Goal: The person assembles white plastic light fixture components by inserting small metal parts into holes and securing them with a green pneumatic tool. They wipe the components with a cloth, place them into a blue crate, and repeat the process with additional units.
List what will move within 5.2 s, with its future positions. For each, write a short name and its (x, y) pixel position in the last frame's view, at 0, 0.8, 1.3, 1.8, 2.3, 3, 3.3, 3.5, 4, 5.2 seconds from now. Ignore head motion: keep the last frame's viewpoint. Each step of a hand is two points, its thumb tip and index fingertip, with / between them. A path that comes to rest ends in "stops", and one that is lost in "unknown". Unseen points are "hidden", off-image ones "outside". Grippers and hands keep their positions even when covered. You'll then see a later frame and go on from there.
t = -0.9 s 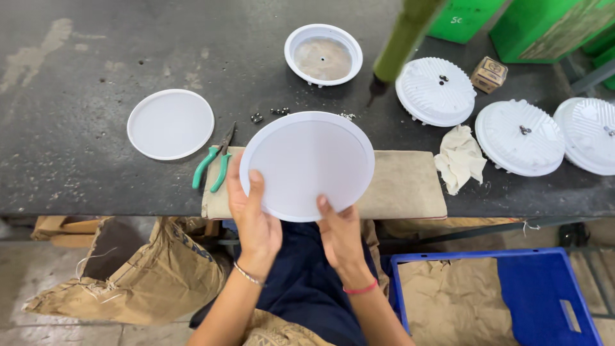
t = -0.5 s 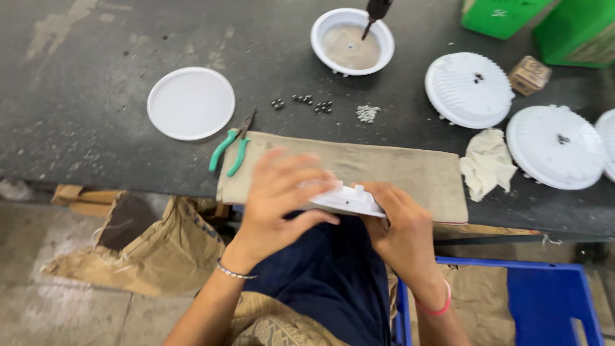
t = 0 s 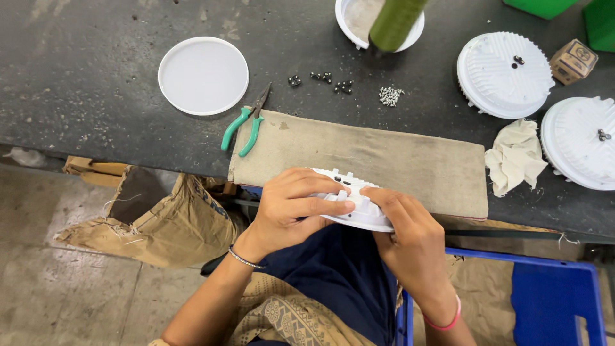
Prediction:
round white plastic light fixture: (350, 202) (365, 195) (365, 195) (361, 198) (354, 198) (362, 193) (366, 194) stops
green pneumatic screwdriver: (396, 21) (396, 21) (396, 21) (396, 21) (396, 21) outside (577, 184) (577, 193) (556, 174) (544, 168)
small silver screw: hidden (402, 93) (413, 90) (366, 207) (362, 205) (364, 197) (365, 198) (367, 199) (371, 203) (367, 206)
left hand: (327, 213)/(347, 205) (346, 209)/(357, 191) (346, 206)/(358, 191) (345, 209)/(354, 187) (348, 210)/(354, 186) (356, 204)/(352, 178) (355, 206)/(360, 188) (355, 206)/(360, 193) stops
right hand: (371, 219)/(367, 190) (406, 97)/(407, 86) (414, 89)/(416, 84) (385, 216)/(373, 200) (386, 221)/(370, 203) (563, 81)/(554, 101) outside/(543, 192) outside/(550, 201) (578, 162)/(514, 188) (560, 155)/(500, 186)

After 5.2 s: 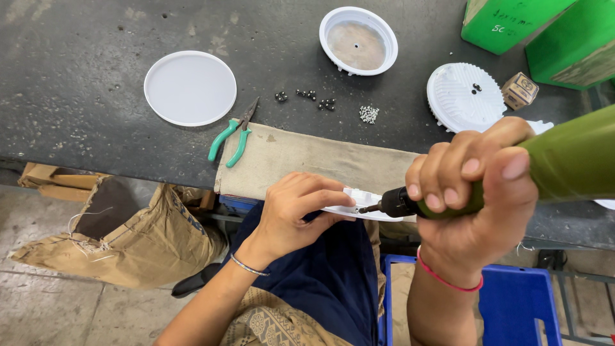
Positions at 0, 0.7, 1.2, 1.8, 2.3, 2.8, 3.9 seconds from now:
green pneumatic screwdriver: (509, 173) (504, 169) (511, 171) (507, 169) (505, 163) (503, 167) (497, 157)
small silver screw: (357, 210) (354, 211) (352, 208) (352, 207) (348, 204) stops
left hand: (344, 217)/(348, 202) (345, 217)/(351, 203) (346, 215)/(343, 197) (348, 214)/(343, 201) (346, 212)/(340, 201) (342, 210)/(336, 196) (344, 210)/(336, 196)
right hand: (523, 158)/(475, 188) (515, 155)/(467, 184) (533, 155)/(478, 182) (526, 154)/(472, 181) (524, 155)/(468, 178) (519, 157)/(466, 175) (509, 143)/(457, 169)

